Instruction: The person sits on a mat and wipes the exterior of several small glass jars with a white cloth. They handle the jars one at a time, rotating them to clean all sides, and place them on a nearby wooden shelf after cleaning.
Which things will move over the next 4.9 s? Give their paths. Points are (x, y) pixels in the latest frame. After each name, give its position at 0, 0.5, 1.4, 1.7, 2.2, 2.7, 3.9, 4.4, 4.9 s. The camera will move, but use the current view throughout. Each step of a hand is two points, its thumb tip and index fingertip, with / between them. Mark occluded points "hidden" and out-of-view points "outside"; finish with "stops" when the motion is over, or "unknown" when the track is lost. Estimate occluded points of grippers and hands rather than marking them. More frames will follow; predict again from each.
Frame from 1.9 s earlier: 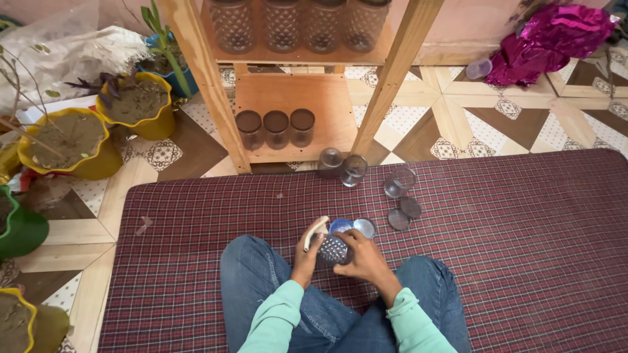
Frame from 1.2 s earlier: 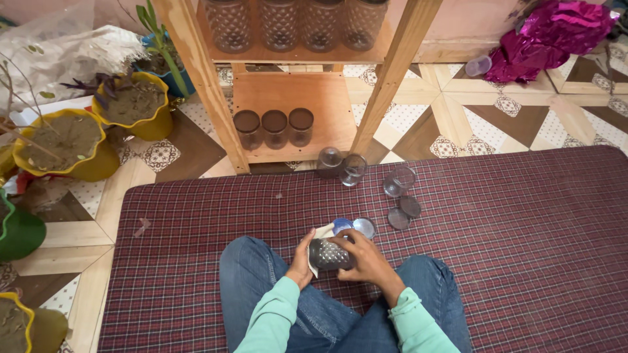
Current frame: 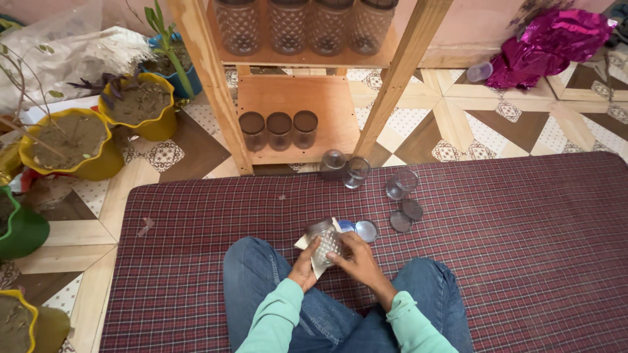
white cloth: (314, 250) (310, 253) (315, 242) (312, 239) (313, 246) (314, 237) (309, 239) (316, 240) (317, 236)
small textured glass jar with dark lid: (325, 243) (320, 238) (340, 242) (333, 250) (336, 256) (335, 258) (333, 246) (333, 242) (335, 254)
left hand: (317, 237)/(328, 234) (319, 237)/(321, 230) (323, 236)/(329, 234) (315, 234)/(321, 231) (323, 234)/(326, 249) (320, 237)/(322, 245) (315, 232)/(321, 230) (322, 237)/(325, 236) (322, 239)/(327, 232)
right hand: (329, 256)/(336, 234) (332, 247)/(334, 228) (342, 246)/(353, 219) (333, 270)/(333, 231) (334, 275)/(333, 236) (332, 276)/(337, 238) (334, 264)/(334, 234) (347, 266)/(330, 240) (340, 273)/(337, 240)

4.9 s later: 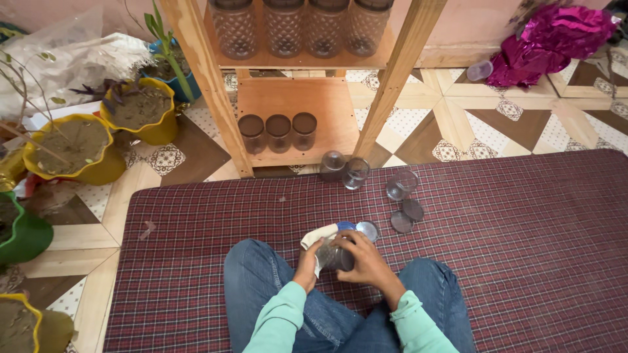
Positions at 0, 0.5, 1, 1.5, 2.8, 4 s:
white cloth: (316, 237) (313, 238) (314, 250) (311, 239) (320, 234) (311, 248)
small textured glass jar with dark lid: (335, 255) (334, 253) (335, 248) (339, 238) (333, 254) (331, 234)
left hand: (321, 240)/(326, 233) (318, 234)/(328, 236) (313, 236)/(331, 240) (305, 234)/(317, 233) (312, 233)/(326, 235) (303, 231)/(316, 227)
right hand: (339, 274)/(335, 241) (334, 268)/(337, 235) (333, 272)/(350, 216) (343, 258)/(349, 223) (343, 259)/(343, 236) (336, 255)/(339, 229)

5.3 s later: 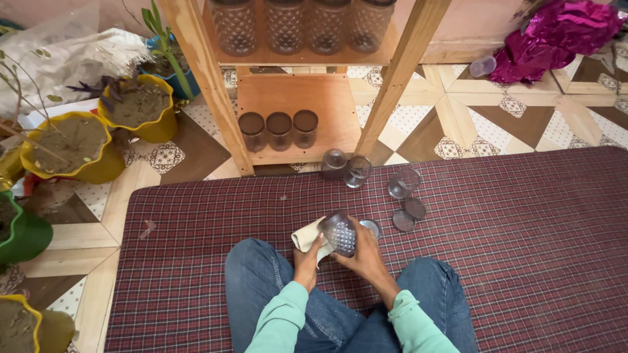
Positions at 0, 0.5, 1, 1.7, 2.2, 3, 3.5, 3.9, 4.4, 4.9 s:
white cloth: (308, 238) (301, 241) (305, 244) (318, 241) (325, 242) (325, 242) (320, 243) (320, 247) (327, 242) (328, 240)
small textured glass jar with dark lid: (338, 234) (323, 241) (331, 238) (352, 221) (345, 134) (333, 129) stops
small textured glass jar: (404, 182) (404, 182) (404, 182) (404, 182) (404, 182) (404, 182) (404, 182) (404, 182) (409, 187) (380, 209)
left hand: (321, 236)/(319, 229) (311, 232)/(313, 229) (315, 232)/(319, 229) (315, 234)/(319, 235) (322, 236)/(326, 238) (321, 237)/(323, 239) (322, 241)/(320, 238) (306, 237)/(313, 239) (319, 238)/(323, 236) (331, 249)/(326, 236)
right hand: (334, 256)/(351, 215) (326, 265)/(330, 230) (334, 250)/(341, 225) (343, 236)/(363, 210) (332, 147)/(360, 126) (325, 144)/(349, 121) (384, 226)/(390, 216) (376, 236)/(376, 229) (404, 213)/(407, 196) (389, 228)/(384, 216)

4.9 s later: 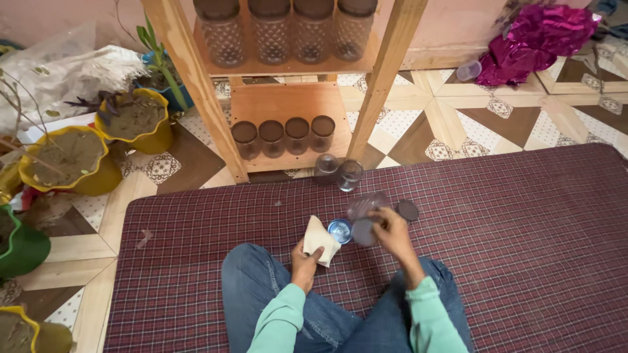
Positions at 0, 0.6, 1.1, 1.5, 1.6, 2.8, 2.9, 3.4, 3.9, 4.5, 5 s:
white cloth: (320, 240) (319, 247) (325, 252) (324, 252) (324, 252) (307, 240) (307, 239) (308, 241) (308, 241) (308, 240) (307, 236)
small textured glass jar: (369, 208) (331, 240) (336, 240) (331, 245) (332, 245) (325, 242) (325, 242) (326, 244) (327, 244) (327, 243) (328, 239)
round glossy gray jar lid: (364, 232) (340, 269) (357, 236) (343, 244) (344, 238) (339, 248) (339, 247) (339, 247) (340, 247) (342, 246) (345, 242)
left hand: (323, 248)/(317, 237) (310, 241)/(324, 237) (313, 235)/(324, 237) (312, 235)/(325, 237) (310, 235)/(324, 237) (308, 234)/(313, 237) (309, 234)/(313, 237) (308, 234)/(312, 239) (310, 235)/(314, 239) (312, 235)/(313, 241) (316, 237)/(313, 241)
right hand: (377, 225)/(373, 214) (346, 260)/(335, 251) (366, 234)/(368, 220) (344, 246)/(347, 235) (340, 249)/(345, 237) (335, 266)/(334, 234) (336, 266)/(333, 235) (343, 264)/(329, 241) (341, 266)/(331, 239) (334, 264)/(338, 231) (335, 254)/(347, 227)

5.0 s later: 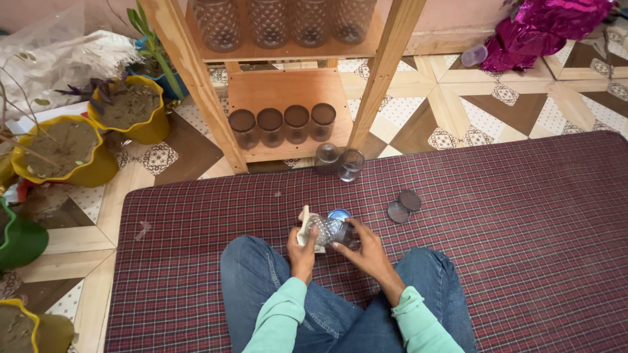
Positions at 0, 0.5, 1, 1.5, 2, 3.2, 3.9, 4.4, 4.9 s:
white cloth: (306, 227) (311, 224) (309, 224) (306, 230) (324, 259) (334, 272) (335, 269) (330, 246) (317, 244)
small textured glass jar: (328, 230) (334, 233) (334, 232) (328, 233) (335, 233) (341, 234) (342, 233) (348, 223) (356, 221)
round glossy gray jar lid: (344, 233) (350, 238) (351, 237) (344, 235) (344, 226) (344, 216) (343, 214) (347, 212) (355, 209)
left hand: (315, 228)/(312, 233) (325, 232)/(315, 226) (322, 231)/(313, 227) (313, 227)/(312, 232) (314, 227)/(320, 240) (324, 231)/(329, 250) (322, 230)/(331, 245) (321, 232)/(327, 234) (320, 235)/(317, 230)
right hand: (334, 246)/(347, 218) (351, 229)/(350, 230) (358, 224)/(351, 233) (336, 254)/(342, 216) (337, 243)/(346, 212) (340, 259)/(353, 210) (335, 262)/(358, 205) (342, 240)/(364, 205) (345, 238)/(367, 208)

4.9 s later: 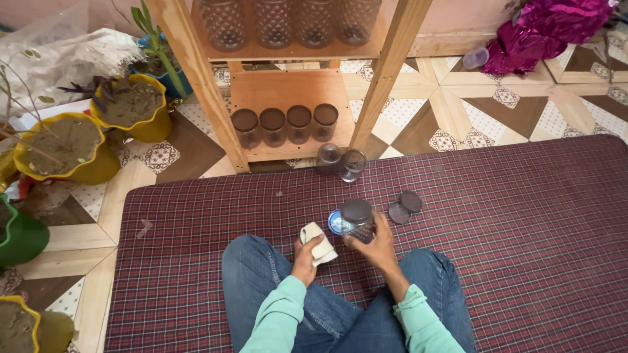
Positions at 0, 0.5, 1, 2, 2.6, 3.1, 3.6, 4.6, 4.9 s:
white cloth: (318, 244) (312, 232) (312, 232) (315, 229) (316, 241) (313, 243) (307, 235) (306, 230) (304, 230)
small textured glass jar: (357, 222) (339, 234) (335, 235) (337, 237) (334, 234) (332, 232) (331, 234) (330, 235) (333, 230)
round glossy gray jar lid: (356, 210) (324, 230) (321, 233) (322, 232) (318, 230) (317, 224) (314, 226) (316, 223) (318, 220)
left hand: (321, 236)/(318, 230) (314, 237)/(319, 228) (307, 228)/(319, 222) (322, 231)/(324, 222) (309, 225)/(322, 224) stops
right hand: (347, 239)/(368, 209) (343, 254)/(345, 219) (345, 254)/(342, 221) (344, 241)/(358, 231) (337, 255)/(344, 218) (334, 257)/(342, 220) (337, 253)/(344, 219) (336, 243)/(343, 228) (332, 252)/(349, 217)

